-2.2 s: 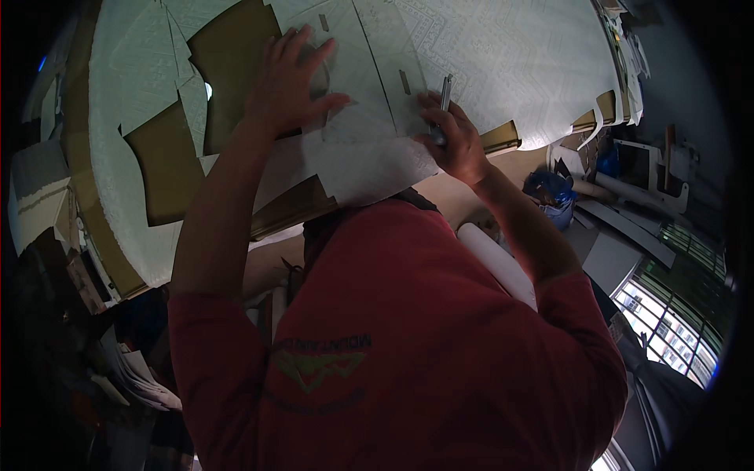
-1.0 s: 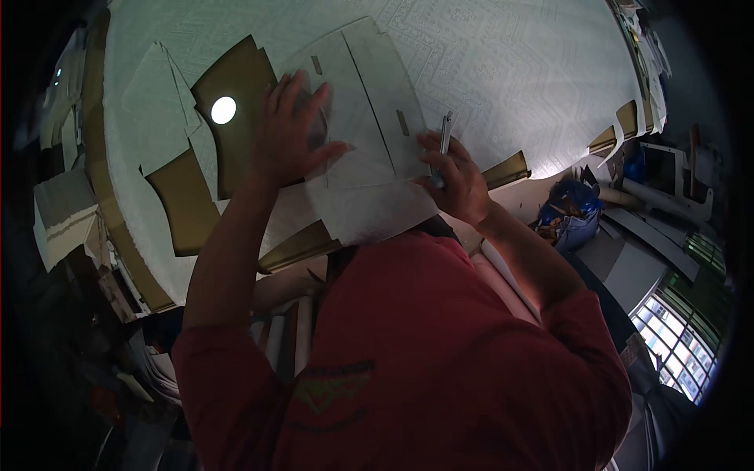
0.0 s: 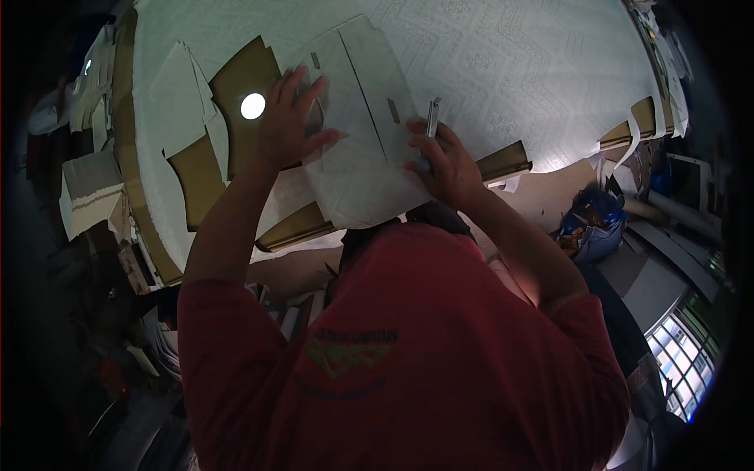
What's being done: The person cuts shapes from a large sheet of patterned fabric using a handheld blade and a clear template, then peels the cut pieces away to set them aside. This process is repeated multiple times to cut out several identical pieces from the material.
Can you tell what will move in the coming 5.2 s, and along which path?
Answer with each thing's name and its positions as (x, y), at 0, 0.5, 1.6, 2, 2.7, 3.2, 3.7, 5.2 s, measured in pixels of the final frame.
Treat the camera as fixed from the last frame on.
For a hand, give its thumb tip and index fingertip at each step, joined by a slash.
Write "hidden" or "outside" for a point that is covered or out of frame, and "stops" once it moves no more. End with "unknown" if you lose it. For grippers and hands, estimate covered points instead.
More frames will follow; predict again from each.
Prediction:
left hand: (336, 132)/(323, 80) (337, 131)/(321, 81) (337, 131)/(320, 80) (337, 130)/(321, 80) (338, 132)/(321, 81) (338, 132)/(320, 81) (338, 132)/(321, 81) (360, 137)/(353, 80)

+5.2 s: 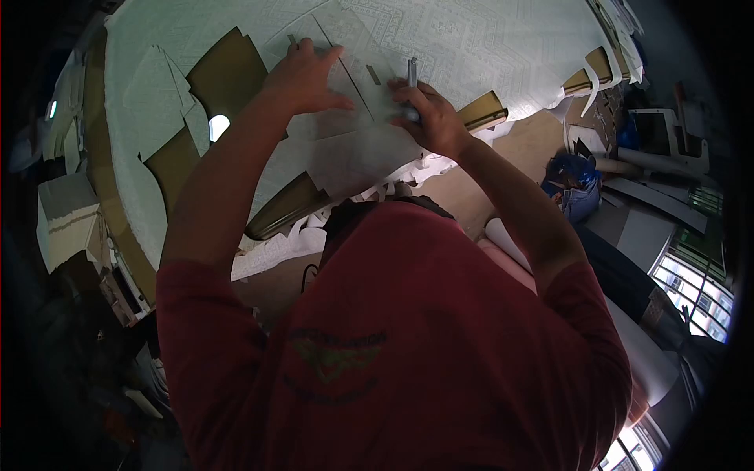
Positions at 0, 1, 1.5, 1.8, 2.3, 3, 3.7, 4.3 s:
grey-handled cutting blade: (412, 88) (441, 116) (431, 105) (430, 106) (325, 143) (432, 125) (421, 118) (436, 84)
left hand: (344, 103)/(332, 52) (342, 116)/(348, 37) stops
right hand: (395, 123)/(399, 98) (437, 125)/(433, 117) (427, 115)/(424, 109) (427, 113)/(423, 107) (327, 153)/(325, 145) (426, 121)/(432, 118) (408, 117)/(417, 113) (431, 91)/(429, 82)

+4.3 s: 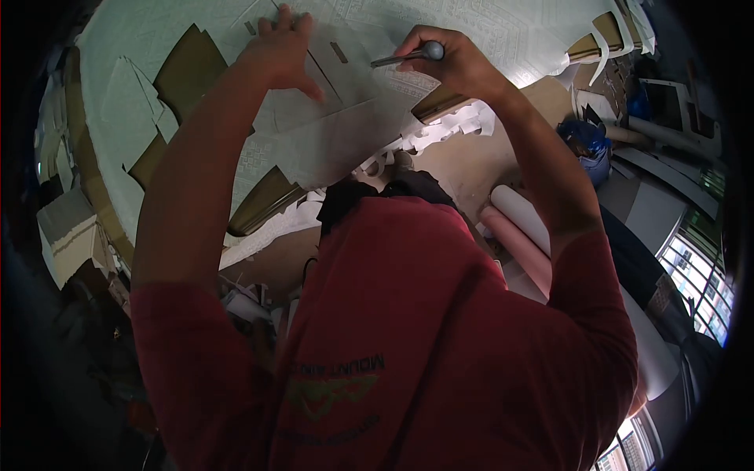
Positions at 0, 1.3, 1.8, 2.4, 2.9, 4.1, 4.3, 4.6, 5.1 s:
grey-handled cutting blade: (409, 57) (408, 68) (400, 65) (401, 69) outside outside outside outside outside
right hand: (404, 65)/(401, 55) (396, 70)/(399, 62) (390, 64)/(399, 60) (386, 72)/(400, 66) outside outside outside outside outside

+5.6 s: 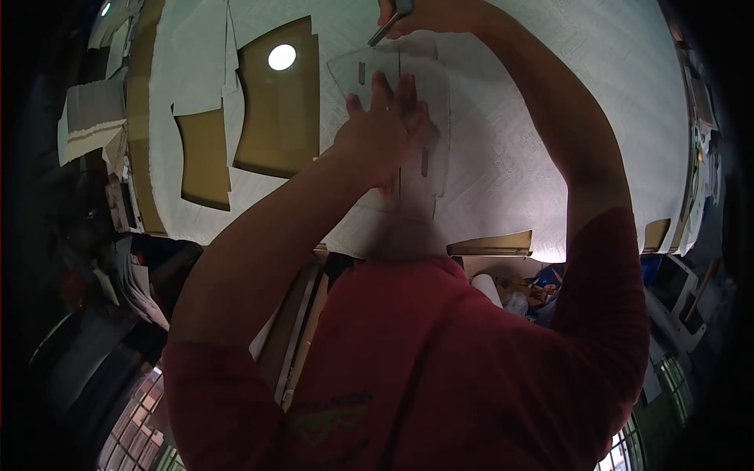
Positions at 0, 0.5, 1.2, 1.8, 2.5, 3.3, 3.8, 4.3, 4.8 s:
grey-handled cutting blade: (390, 22) (330, 43) (385, 237) (330, 228) (327, 206) (347, 170) (338, 96) (315, 220) (415, 272)
left hand: (380, 185)/(417, 103) (379, 184)/(417, 102) (379, 193)/(419, 119) (364, 168)/(432, 108) (360, 174)/(430, 113) (386, 107)/(417, 72) (367, 84)/(372, 64) (374, 98)/(389, 68) (366, 208)/(366, 158)
right hand: (392, 29)/(388, 23) (326, 51)/(319, 48) (378, 237)/(386, 226) (323, 226)/(332, 221) (322, 201)/(330, 205) (340, 168)/(350, 165) (333, 102)/(335, 87) (311, 225)/(308, 217) (403, 270)/(403, 269)

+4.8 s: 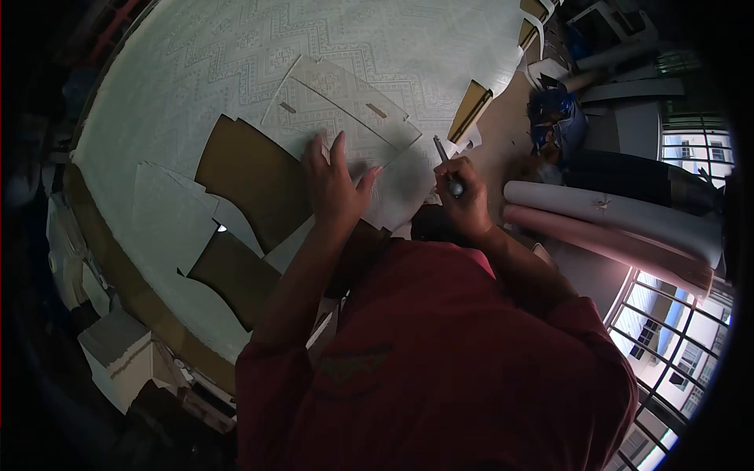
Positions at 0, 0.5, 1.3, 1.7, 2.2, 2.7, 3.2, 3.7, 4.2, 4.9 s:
grey-handled cutting blade: (448, 166) (431, 66) (444, 35) (446, 37) (445, 36) (445, 33) (456, 35) (460, 32) (462, 40) (444, 32)
clear plastic template: (343, 115) (374, 95) (398, 54) (394, 46) (396, 47) (389, 53) (390, 58) (387, 53) (385, 53) (376, 45)
white cut fabric piece: hidden (328, 95) (349, 103) (235, 148) (166, 199) (178, 193) stops
left hand: (375, 169)/(340, 133) (413, 126)/(375, 97) (340, 120)/(305, 147) (211, 172)/(220, 185) (193, 196)/(165, 197) (399, 68)/(379, 46) (387, 68)/(369, 51) (383, 64)/(361, 43) (378, 67)/(358, 46) (378, 61)/(348, 36)
right hand: (441, 176)/(440, 173) (438, 95)/(429, 78) (442, 54)/(437, 45) (441, 52)/(436, 42) (440, 54)/(436, 42) (443, 57)/(441, 41) (461, 54)/(457, 40) (458, 49)/(454, 36) (460, 66)/(457, 47) (446, 62)/(440, 39)

